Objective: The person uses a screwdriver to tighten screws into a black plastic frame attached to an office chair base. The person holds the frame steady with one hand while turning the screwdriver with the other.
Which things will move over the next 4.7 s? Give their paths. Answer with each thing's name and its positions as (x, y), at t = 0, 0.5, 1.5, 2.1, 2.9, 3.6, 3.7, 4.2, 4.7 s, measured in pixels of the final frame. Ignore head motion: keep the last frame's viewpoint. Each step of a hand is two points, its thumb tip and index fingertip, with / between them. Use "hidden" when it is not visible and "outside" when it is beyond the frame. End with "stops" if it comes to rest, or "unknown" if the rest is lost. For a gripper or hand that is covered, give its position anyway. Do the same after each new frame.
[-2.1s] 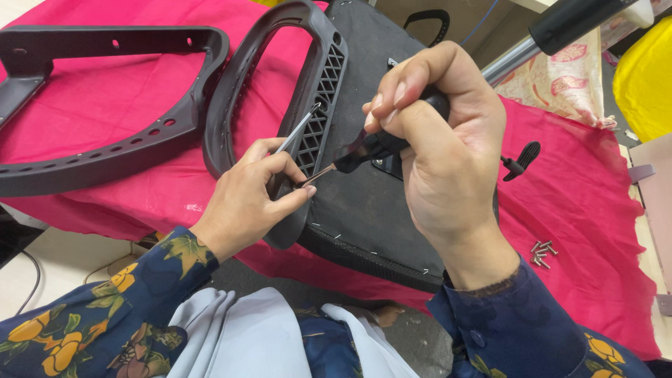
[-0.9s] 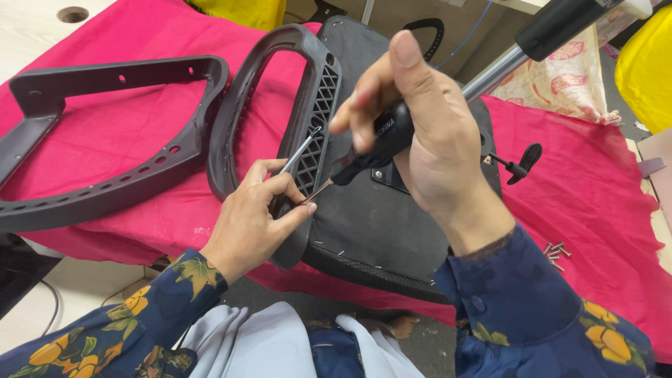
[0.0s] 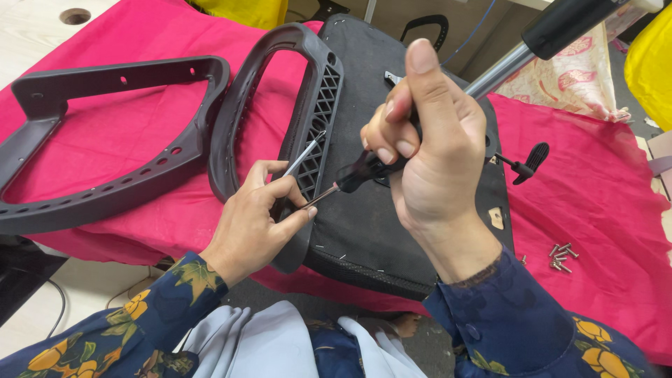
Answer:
black-handled screwdriver: (368, 166) (358, 159) (363, 143) (358, 155) (353, 149) (370, 155) (374, 155) (376, 159) (372, 146)
left hand: (311, 214)/(295, 208) (311, 214)/(301, 203) (311, 217)/(305, 211) (311, 221)/(304, 213) (310, 218)/(302, 209) (309, 217)/(302, 207) (309, 217)/(302, 206) (318, 228)/(305, 202) (313, 214)/(305, 202)
right hand: (437, 51)/(403, 123) (390, 52)/(368, 113) (350, 162)/(367, 133) (369, 186)/(349, 162) (341, 171)/(337, 143) (363, 175)/(354, 153) (364, 173)/(355, 135) (366, 184)/(381, 128) (358, 154)/(388, 115)

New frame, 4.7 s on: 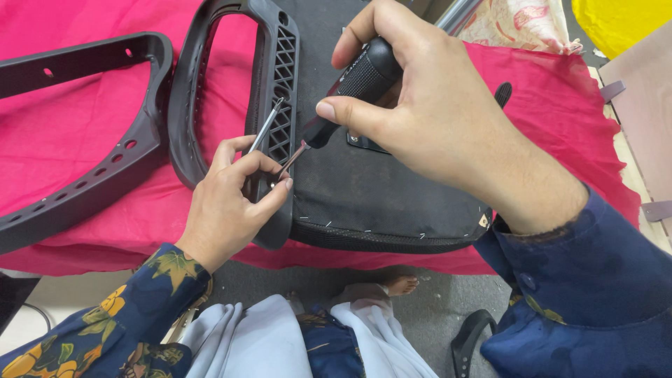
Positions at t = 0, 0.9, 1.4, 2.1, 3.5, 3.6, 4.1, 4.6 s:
black-handled screwdriver: (338, 101) (318, 92) (352, 124) (349, 105) (333, 97) (333, 98) (322, 108) (337, 111)
left hand: (287, 187)/(277, 176) (288, 188)/(278, 179) (290, 186)/(278, 175) (288, 183)/(278, 170) (299, 196)/(289, 170) (302, 206)/(290, 171) (295, 199)/(289, 178) (289, 183)/(289, 174)
right hand: (324, 112)/(351, 63) (297, 112)/(315, 60) (345, 156)/(353, 125) (346, 118)/(351, 79) (326, 106)/(340, 71) (325, 115)/(337, 77) (329, 134)/(323, 109) (320, 145)/(315, 99)

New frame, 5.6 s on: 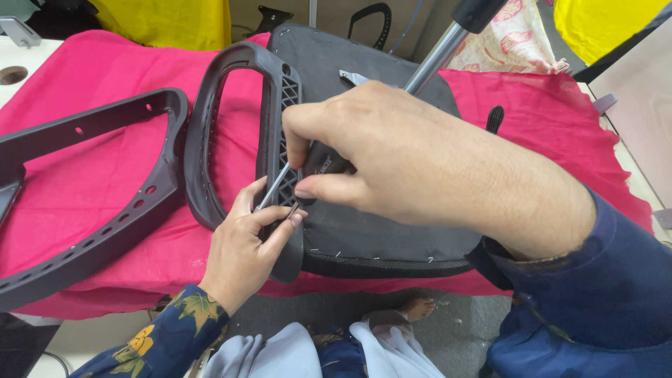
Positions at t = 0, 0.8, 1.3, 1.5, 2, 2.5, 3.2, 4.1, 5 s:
black-handled screwdriver: (319, 166) (303, 197) (324, 167) (329, 165) (330, 163) (325, 156) (316, 158) (347, 177) (332, 170)
left hand: (298, 220)/(297, 211) (295, 226)/(291, 215) (291, 226)/(299, 216) (290, 226)/(298, 213) (294, 225)/(295, 215) (296, 227)/(293, 218) (294, 222)/(292, 216) (307, 244)/(294, 212) (309, 239)/(296, 221)
right hand: (308, 194)/(312, 161) (271, 209)/(275, 172) (305, 185)/(305, 129) (309, 184)/(310, 130) (300, 161)/(289, 141) (300, 165)/(303, 157) (244, 172)/(307, 173) (347, 199)/(333, 170) (338, 193)/(319, 171)

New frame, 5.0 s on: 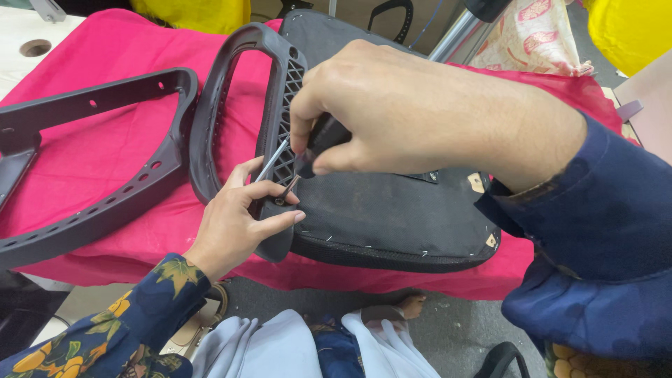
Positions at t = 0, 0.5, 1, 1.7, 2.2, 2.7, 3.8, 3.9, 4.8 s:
black-handled screwdriver: (320, 144) (292, 187) (335, 147) (329, 136) (316, 168) (325, 151) (318, 144) (317, 144) (327, 141)
long silver-shaft screwdriver: (266, 171) (262, 174) (268, 162) (261, 157) (265, 174) (265, 174) (259, 171) (260, 172) (265, 171)
left hand: (302, 218)/(291, 200) (295, 218)/(291, 198) (289, 202)/(285, 191) (286, 202)/(280, 195) (288, 207)/(290, 191) (286, 210)/(288, 195) (281, 208)/(290, 199) (280, 210)/(289, 201) (285, 203)/(294, 194)
right hand: (325, 168)/(308, 145) (343, 180)/(323, 190) (343, 163)/(318, 149) (315, 170)/(321, 144) (328, 176)/(325, 163) (320, 32)/(318, 83) (351, 8)/(342, 76) (351, 13)/(341, 80) (323, 160)/(336, 132)

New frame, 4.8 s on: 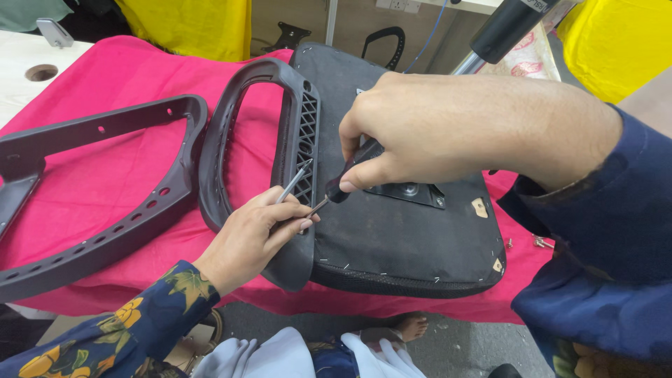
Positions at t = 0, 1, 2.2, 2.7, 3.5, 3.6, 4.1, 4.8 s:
black-handled screwdriver: (355, 168) (365, 175) (372, 187) (371, 187) (363, 174) (361, 174) (354, 194) (364, 176)
long silver-shaft screwdriver: (285, 193) (283, 179) stops
right hand: (353, 187)/(361, 159) (364, 191)/(362, 171) (374, 209)/(369, 184) (373, 207)/(349, 180) (355, 192)/(345, 170) (351, 193)/(344, 169) (360, 212)/(341, 197) (350, 172)/(346, 145)

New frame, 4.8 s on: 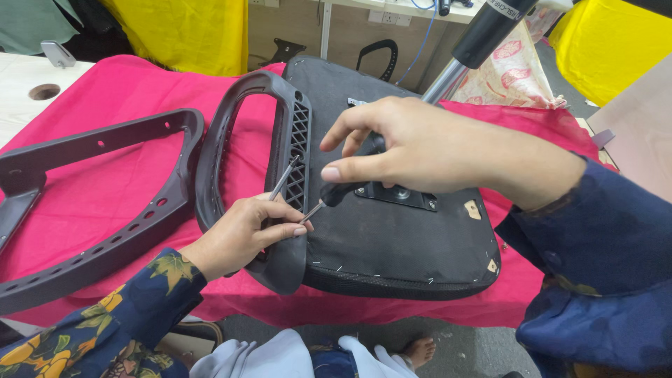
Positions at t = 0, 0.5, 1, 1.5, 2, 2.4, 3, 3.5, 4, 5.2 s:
black-handled screwdriver: (346, 181) (345, 179) (327, 215) (334, 229) (358, 207) (343, 188) (340, 237) (362, 212) (345, 194) (312, 176)
long silver-shaft screwdriver: (275, 191) (269, 183) (265, 190) (262, 194) (273, 208) (270, 210) (282, 217) (277, 209) (278, 206) (272, 203)
left hand: (301, 231)/(308, 230) (304, 265)/(280, 176) (307, 271)/(271, 183) (308, 268)/(272, 185) (307, 264)/(301, 232) (306, 265)/(302, 236) (298, 246)/(304, 232) (296, 245)/(301, 233) (300, 242)/(301, 230) (293, 240)/(302, 231)
right hand: (331, 177)/(329, 153) (343, 194)/(334, 178) (348, 225)/(328, 212) (381, 249)/(371, 244) (362, 224)/(349, 205) (347, 204)/(339, 188) (357, 260)/(351, 234) (376, 131)/(359, 131) (397, 89)/(374, 138) (307, 65)/(286, 93)

